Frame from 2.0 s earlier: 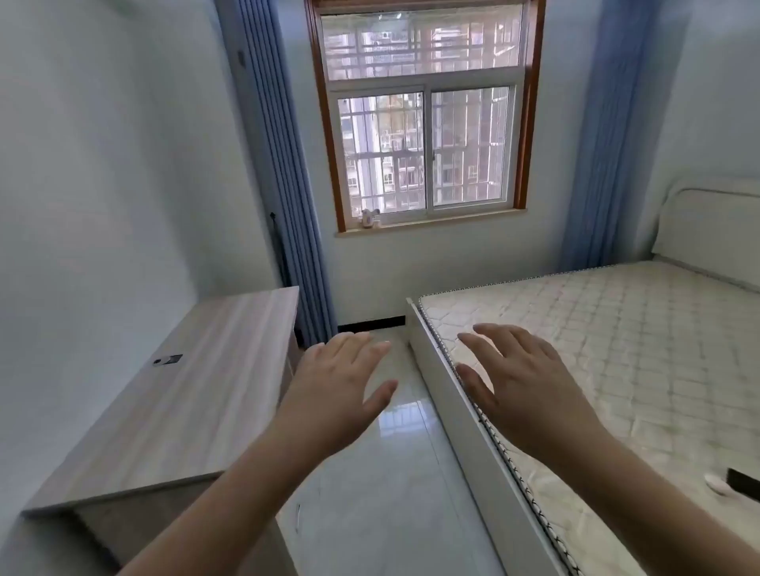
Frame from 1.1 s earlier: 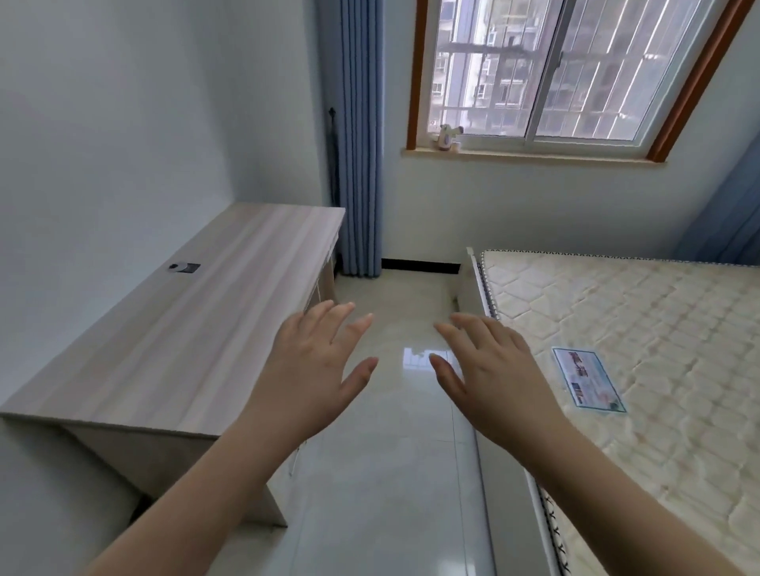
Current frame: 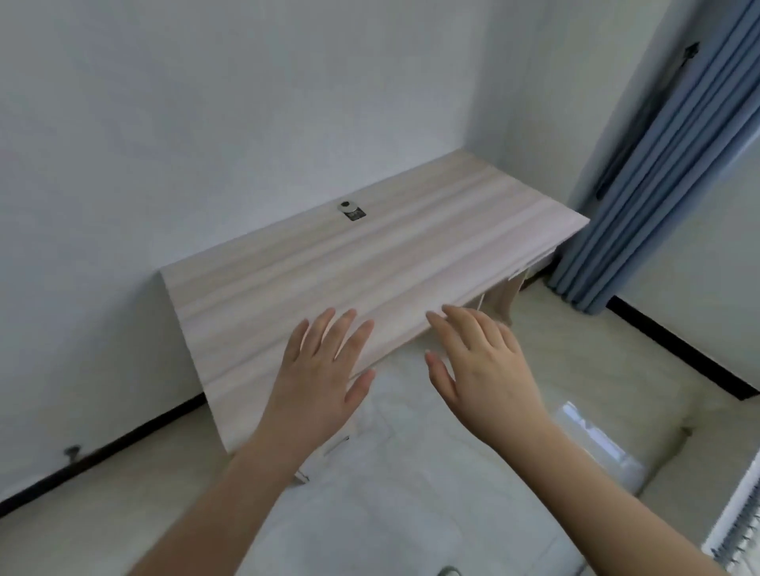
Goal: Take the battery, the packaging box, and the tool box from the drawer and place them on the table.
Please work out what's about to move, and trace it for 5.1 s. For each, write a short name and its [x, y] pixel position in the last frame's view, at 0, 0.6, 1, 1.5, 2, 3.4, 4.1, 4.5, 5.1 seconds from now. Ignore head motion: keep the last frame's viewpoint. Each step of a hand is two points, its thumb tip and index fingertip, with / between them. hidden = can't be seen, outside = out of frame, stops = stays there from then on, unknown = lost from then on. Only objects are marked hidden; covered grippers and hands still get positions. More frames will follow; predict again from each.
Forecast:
light wood drawer with lock: hidden [317, 411] [317, 411] [317, 411] [318, 415] [342, 452] [347, 461] stops
bunch of green and yellow batteries: hidden hidden hidden hidden hidden [332, 467] [332, 467] [355, 487] [355, 484]
left hand: [369, 367]/[362, 325] [311, 466]/[297, 430] [317, 494]/[308, 463] [312, 490]/[302, 464] [316, 493]/[306, 465] [354, 525]/[343, 507] [345, 505]/[346, 513] [353, 509]/[344, 492] [340, 513]/[337, 494]
right hand: [433, 352]/[439, 320] [354, 432]/[352, 401] [346, 451]/[337, 425] [334, 426]/[328, 423] [326, 421]/[322, 416] [386, 487]/[383, 475] [391, 488]/[399, 496] [391, 480]/[395, 489] [371, 462]/[374, 465]

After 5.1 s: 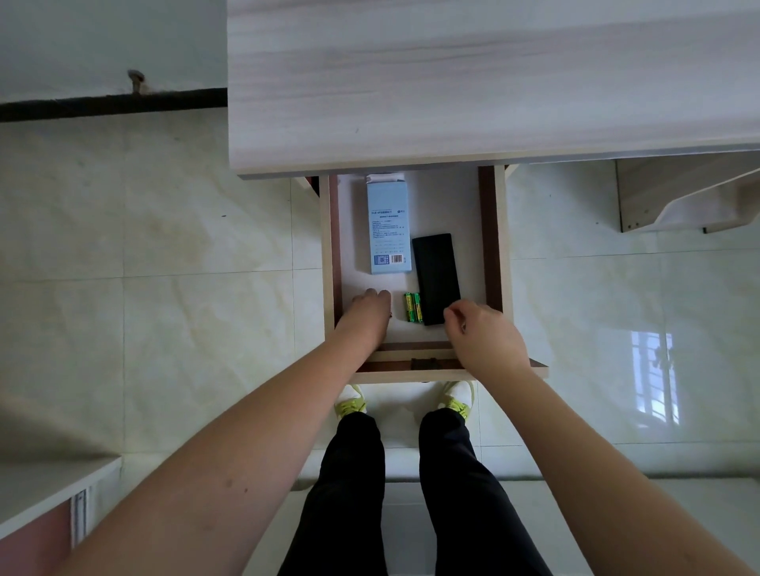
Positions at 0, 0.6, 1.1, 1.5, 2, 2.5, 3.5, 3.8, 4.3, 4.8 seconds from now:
bunch of green and yellow batteries: [410, 308] [407, 305] [411, 306] [413, 305] [411, 304] [396, 280] [379, 280] [374, 283] hidden hidden
black rectangular tool box: [436, 278] [436, 278] [436, 278] [436, 278] [436, 278] [436, 278] [434, 272] [435, 270] [461, 267] [474, 272]
left hand: [374, 322]/[382, 299] [391, 293]/[398, 295] [410, 289]/[402, 290] [419, 300]/[403, 299] [417, 294]/[404, 295] [394, 264]/[398, 264] [385, 256]/[390, 253] [385, 237]/[382, 253] [391, 244]/[356, 231] [411, 256]/[379, 249]
right hand: [448, 305]/[448, 308] [449, 287]/[456, 271] [453, 299]/[462, 282] [455, 303]/[462, 284] [453, 301]/[461, 283] [448, 297]/[460, 283] [420, 282]/[464, 268] [422, 280]/[453, 273] [447, 275]/[470, 267] [457, 277]/[478, 269]

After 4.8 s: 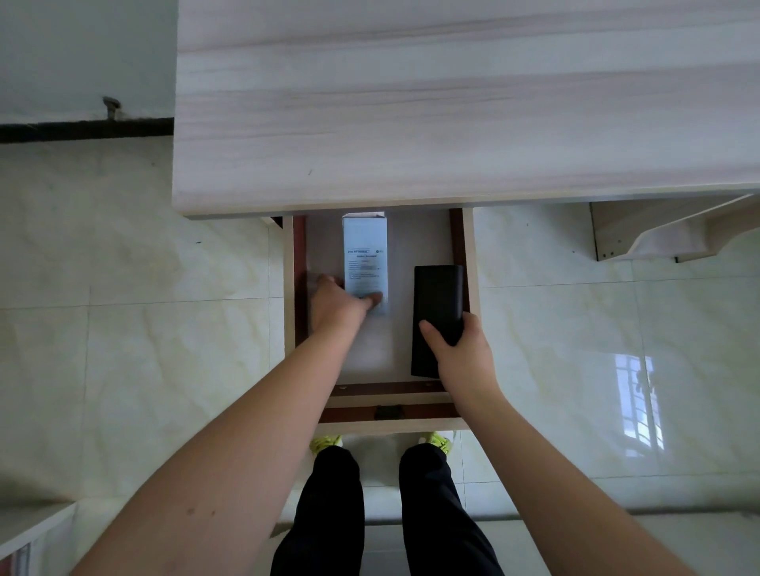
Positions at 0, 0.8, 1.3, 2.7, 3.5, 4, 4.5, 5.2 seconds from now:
bunch of green and yellow batteries: hidden [273, 356] outside hidden outside outside outside outside
light blue packaging box: [366, 261] [300, 310] hidden hidden outside outside outside outside
black rectangular tool box: [437, 321] [457, 403] hidden hidden hidden outside outside outside
left hand: [381, 293]/[348, 285] [303, 378]/[289, 341] unknown
right hand: [425, 319]/[448, 309] [442, 414]/[475, 386] unknown

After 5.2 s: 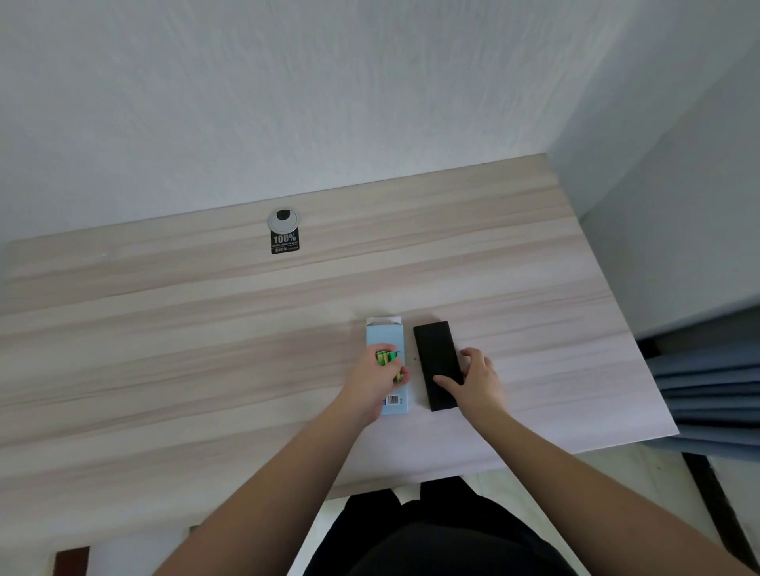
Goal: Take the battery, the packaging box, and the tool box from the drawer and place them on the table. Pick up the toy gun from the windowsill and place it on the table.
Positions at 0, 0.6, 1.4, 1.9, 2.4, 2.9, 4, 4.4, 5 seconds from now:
bunch of green and yellow batteries: [387, 360] [427, 334] [437, 339] [427, 350] [418, 366] [418, 366] [418, 366] [418, 366] hidden
light blue packaging box: [386, 366] [386, 366] [386, 366] [386, 366] [386, 361] [386, 366] [382, 430] [382, 430] hidden
black rectangular tool box: [438, 365] [461, 355] [461, 355] [458, 357] [458, 357] [438, 359] [435, 387] [435, 387] hidden
left hand: [398, 361]/[396, 350] [431, 335]/[421, 332] [423, 339]/[424, 340] [435, 378]/[425, 356] [409, 361]/[405, 347] [379, 388]/[376, 356] [435, 398]/[437, 365] [742, 540]/[734, 460] outside
right hand: [437, 374]/[463, 351] [458, 363]/[481, 349] [458, 363]/[480, 348] [465, 374]/[478, 355] [465, 377]/[476, 356] [445, 378]/[454, 356] [497, 413]/[512, 398] outside unknown

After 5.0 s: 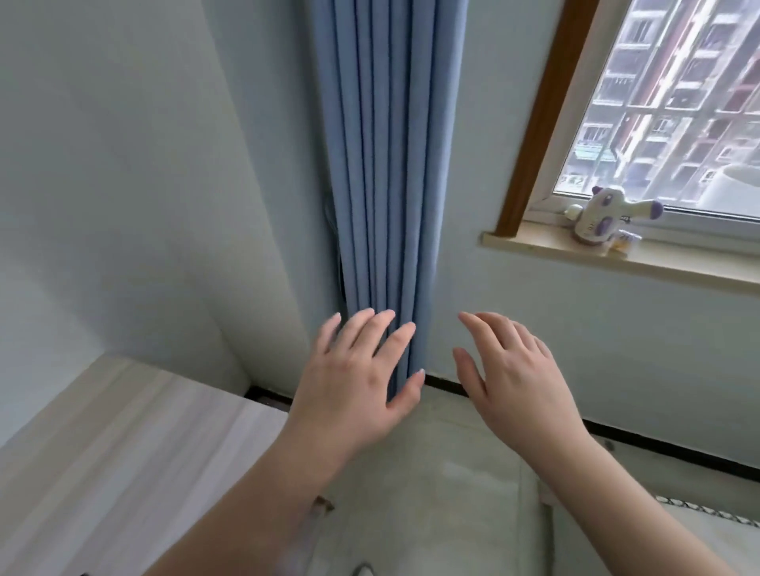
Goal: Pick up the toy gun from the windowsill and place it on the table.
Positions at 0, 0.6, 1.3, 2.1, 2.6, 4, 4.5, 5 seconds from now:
white and purple toy gun: [608, 216] [608, 216] [608, 216] [608, 216] [607, 219] [684, 245] [613, 252] [486, 292]
left hand: [415, 368]/[402, 327] [524, 276]/[522, 251] [654, 222]/[651, 207] [602, 219]/[603, 210] [592, 214]/[592, 213] [673, 230]/[649, 229] [602, 257]/[573, 244] [483, 309]/[451, 296]
right hand: [462, 348]/[468, 319] [568, 272]/[586, 258] [700, 224]/[708, 217] [632, 213]/[641, 202] [626, 217]/[633, 215] [704, 256]/[700, 261] [647, 253]/[636, 268] [517, 295]/[520, 310]

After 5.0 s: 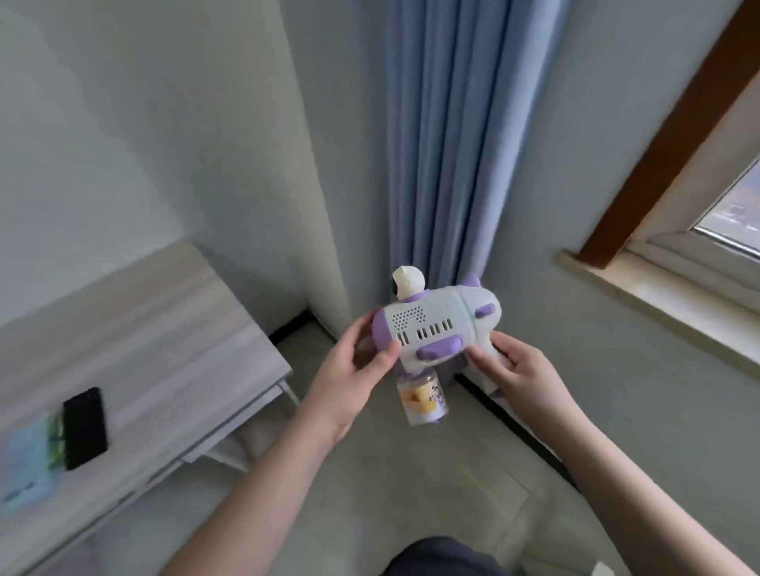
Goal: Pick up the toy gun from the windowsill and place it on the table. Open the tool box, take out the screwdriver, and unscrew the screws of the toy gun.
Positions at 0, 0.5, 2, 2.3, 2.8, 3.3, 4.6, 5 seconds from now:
black rectangular tool box: [84, 428] [84, 428] [84, 428] [84, 428] [84, 428] [84, 428] [151, 397] [144, 395]
white and purple toy gun: [437, 325] [110, 402] [14, 317] [49, 321] [56, 327] stops
left hand: [404, 345]/[390, 313] [37, 452]/[43, 412] outside [12, 329]/[20, 325] [20, 334]/[23, 327] [8, 334]/[8, 337] [133, 423]/[113, 409] [123, 417]/[107, 403]
right hand: [469, 346]/[471, 364] [149, 410]/[162, 430] [38, 319]/[44, 328] [72, 326]/[77, 333] [77, 335]/[88, 341] [88, 338]/[107, 338] [143, 382]/[171, 363] [141, 368]/[165, 362]

